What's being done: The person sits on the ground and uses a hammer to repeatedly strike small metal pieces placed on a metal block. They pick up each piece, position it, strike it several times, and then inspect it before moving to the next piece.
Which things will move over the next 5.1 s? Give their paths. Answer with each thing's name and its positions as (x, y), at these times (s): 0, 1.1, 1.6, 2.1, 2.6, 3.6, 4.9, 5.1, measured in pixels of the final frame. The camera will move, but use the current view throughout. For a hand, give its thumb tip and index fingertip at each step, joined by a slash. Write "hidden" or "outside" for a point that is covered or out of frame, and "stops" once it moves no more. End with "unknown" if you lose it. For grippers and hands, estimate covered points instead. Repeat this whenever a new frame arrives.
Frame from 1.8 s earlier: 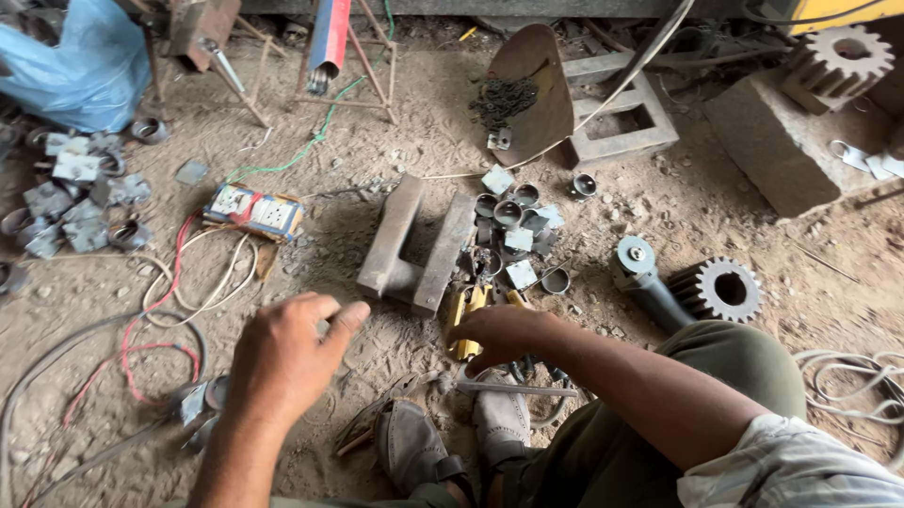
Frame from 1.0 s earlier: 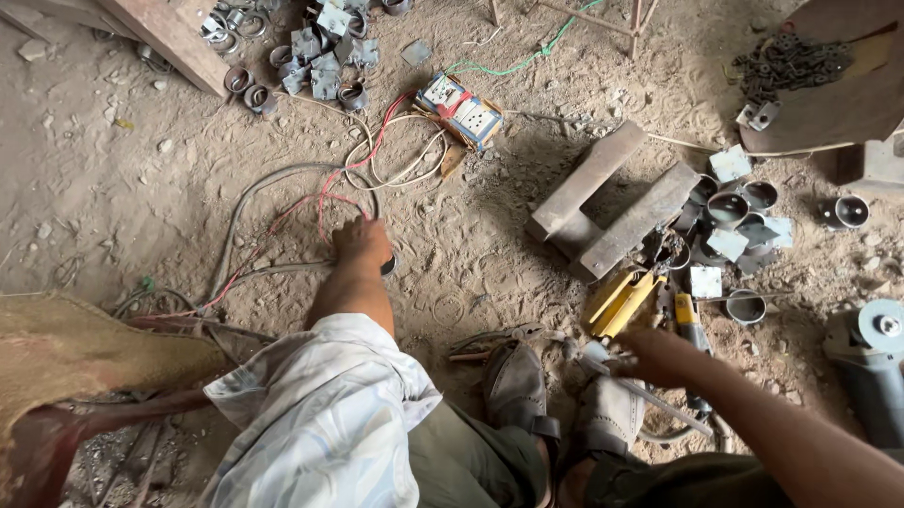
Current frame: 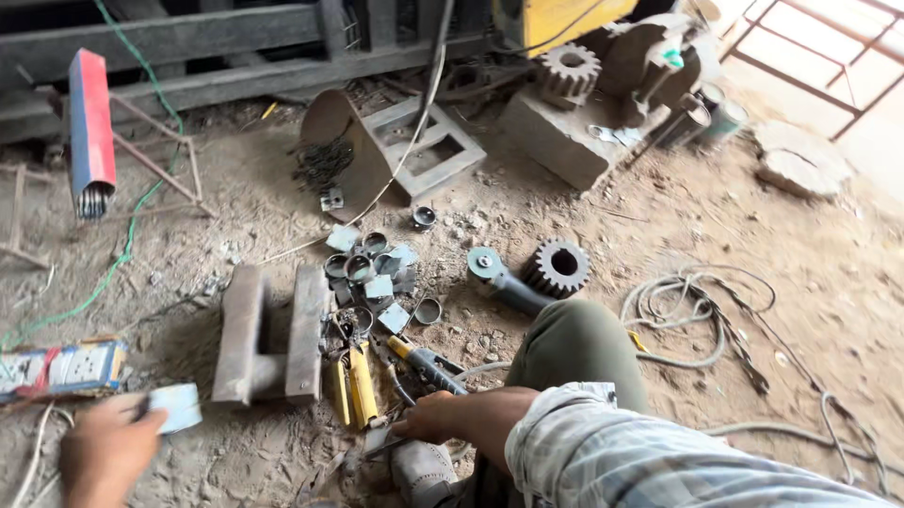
hammer: (381, 443) (422, 425) (380, 335) (353, 258) (342, 347) (361, 347) (357, 350) (355, 311)
metal ring with square plate: (171, 408) (301, 379) (303, 381) (310, 367) stops
left hand: (160, 414)/(141, 401) (298, 380)/(289, 373) (299, 377)/(294, 376) (304, 367)/(298, 362) (307, 368)/(303, 369) (310, 374)/(306, 376) (321, 377)/(310, 380) (316, 379)/(310, 380)
right hand: (421, 432)/(401, 432) (440, 411)/(438, 400) (411, 342)/(418, 337) (386, 297)/(387, 303) (369, 355)/(379, 370) (378, 352)/(389, 369) (375, 352)/(387, 363) (375, 335)/(388, 341)

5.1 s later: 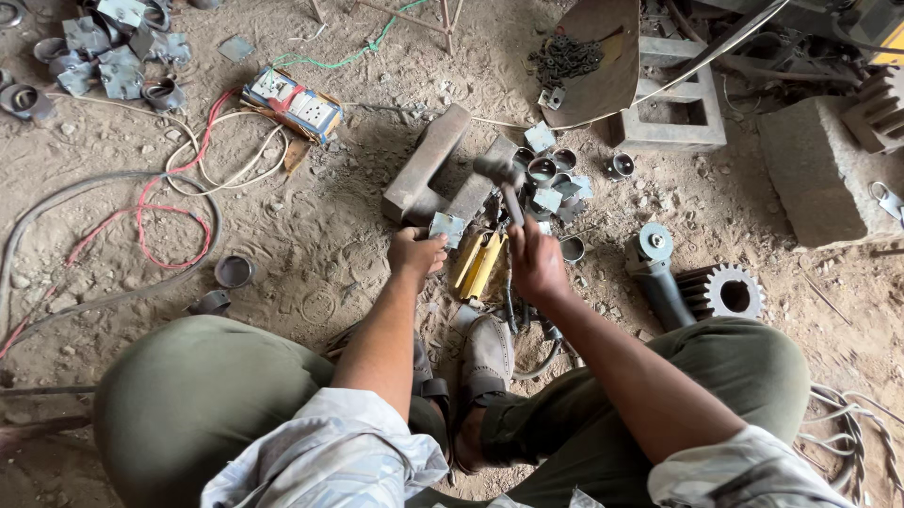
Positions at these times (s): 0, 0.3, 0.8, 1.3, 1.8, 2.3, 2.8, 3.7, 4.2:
hammer: (510, 200) (496, 225) (507, 215) (490, 238) (491, 243) (496, 261) (490, 244) (495, 214) (494, 241)
metal ring with square plate: (445, 230) (447, 232) (454, 234) (453, 234) (444, 242) (430, 251) (442, 249) (445, 235) (453, 237)
right hand: (512, 233)/(517, 246) (509, 243)/(513, 259) (510, 239)/(514, 252) (503, 259)/(510, 271) (498, 265)/(507, 274) (505, 280)/(512, 296) (500, 271)/(510, 284) (504, 237)/(509, 251) (504, 258)/(509, 272)

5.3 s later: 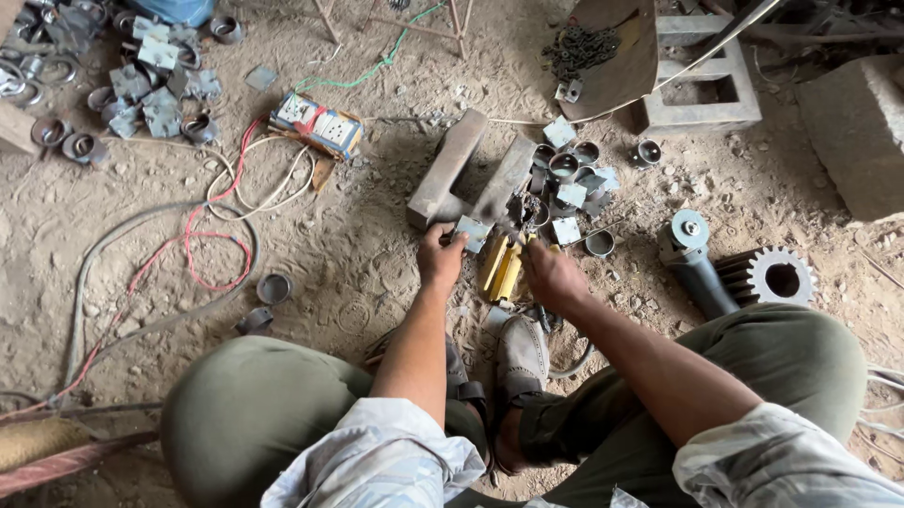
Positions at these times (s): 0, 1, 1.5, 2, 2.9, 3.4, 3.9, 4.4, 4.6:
hammer: (518, 237) (519, 206) (509, 229) (515, 228) (515, 227) (526, 189) (525, 207) (521, 226) (516, 221)
right hand: (525, 250)/(530, 260) (528, 229)/(531, 242) (525, 242)/(530, 251) (523, 232)/(529, 250) (530, 239)/(540, 270) (538, 206)/(540, 224) (537, 226)/(540, 250) (531, 239)/(540, 269) (529, 228)/(538, 258)

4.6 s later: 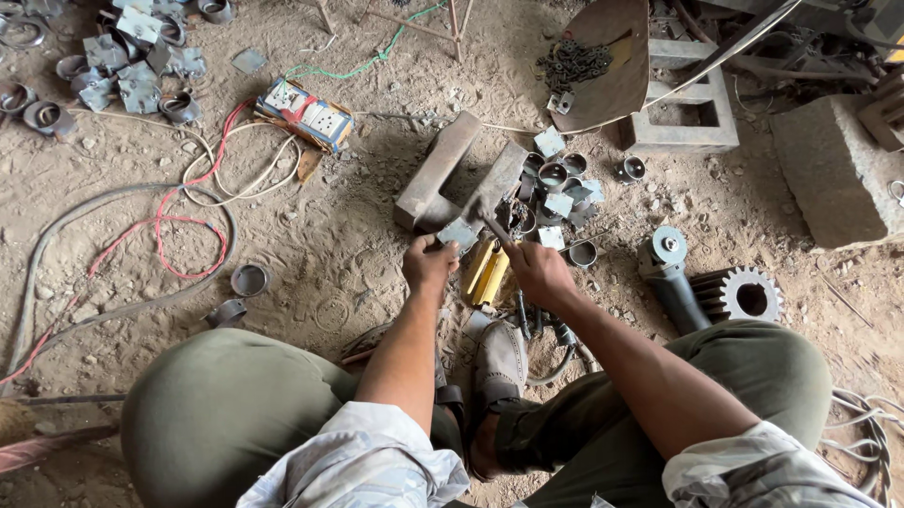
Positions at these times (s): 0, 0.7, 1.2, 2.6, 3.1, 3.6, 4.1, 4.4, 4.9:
hammer: (499, 231) (493, 239) (496, 248) (504, 231) (493, 247) (494, 250) (487, 253) (490, 246) (485, 239)
right hand: (512, 240)/(518, 271) (506, 250)/(512, 275) (504, 261)/(512, 289) (514, 257)/(513, 279) (504, 264)/(506, 288) (500, 254)/(504, 278) (499, 269)/(504, 291) (502, 262)/(502, 291) (501, 256)/(505, 280)

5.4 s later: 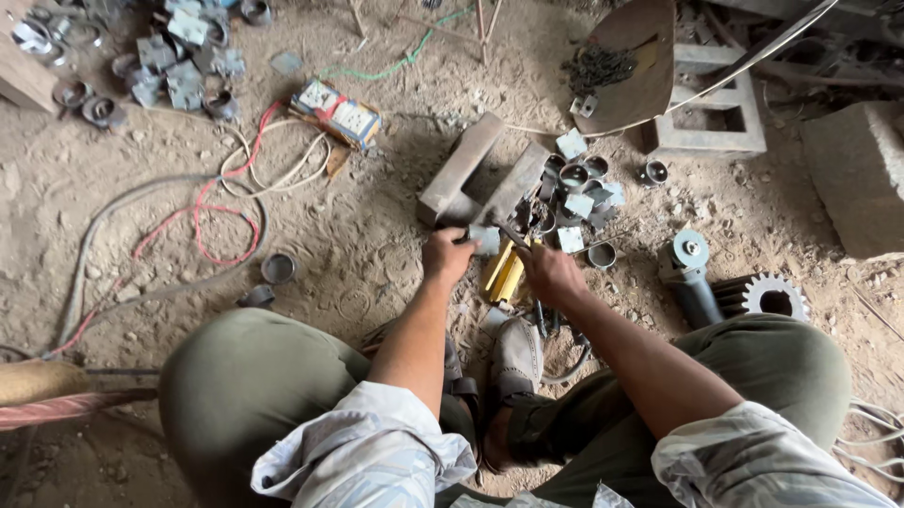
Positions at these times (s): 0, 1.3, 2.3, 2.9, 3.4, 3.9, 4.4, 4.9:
hammer: (510, 234) (500, 320) stops
metal ring with square plate: (482, 240) (502, 153) (508, 184) (498, 183) stops
left hand: (476, 244)/(465, 236) (506, 161)/(492, 136) (525, 166)/(521, 130) (518, 160)/(500, 136) (509, 153)/(493, 141) (500, 132)/(506, 150) (492, 122)/(507, 148) (496, 120)/(511, 167)
right hand: (526, 247)/(531, 269) (505, 311)/(499, 303) (531, 198)/(538, 131) (530, 191)/(528, 155) (527, 197)/(526, 170) (528, 196)/(532, 162) (543, 183)/(533, 171) (542, 188)/(537, 165)

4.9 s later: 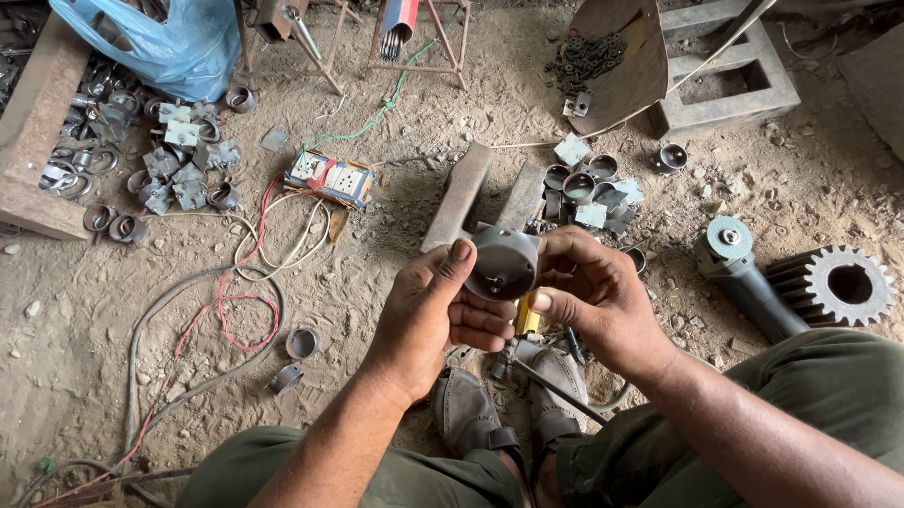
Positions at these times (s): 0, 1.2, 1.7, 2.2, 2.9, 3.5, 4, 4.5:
hammer: (544, 382) (544, 382) (544, 382) (544, 382) (544, 382) (540, 376) (548, 359) (565, 339)
metal ring with square plate: (501, 264) (522, 266) (525, 271) (557, 208) (605, 114) stops
left hand: (460, 242)/(499, 270) (489, 275)/(498, 268) (488, 287)/(482, 268) (308, 278)/(286, 251) (324, 276)/(307, 276) (331, 327)/(307, 301) (335, 313)/(310, 302) (440, 242)/(414, 235)
right hand: (538, 295)/(528, 262) (560, 267)/(532, 251) (547, 271)/(524, 261) (579, 242)/(572, 244) (554, 371)/(568, 351) (566, 406)/(566, 377) (566, 386)/(568, 377) (587, 348)/(580, 338)

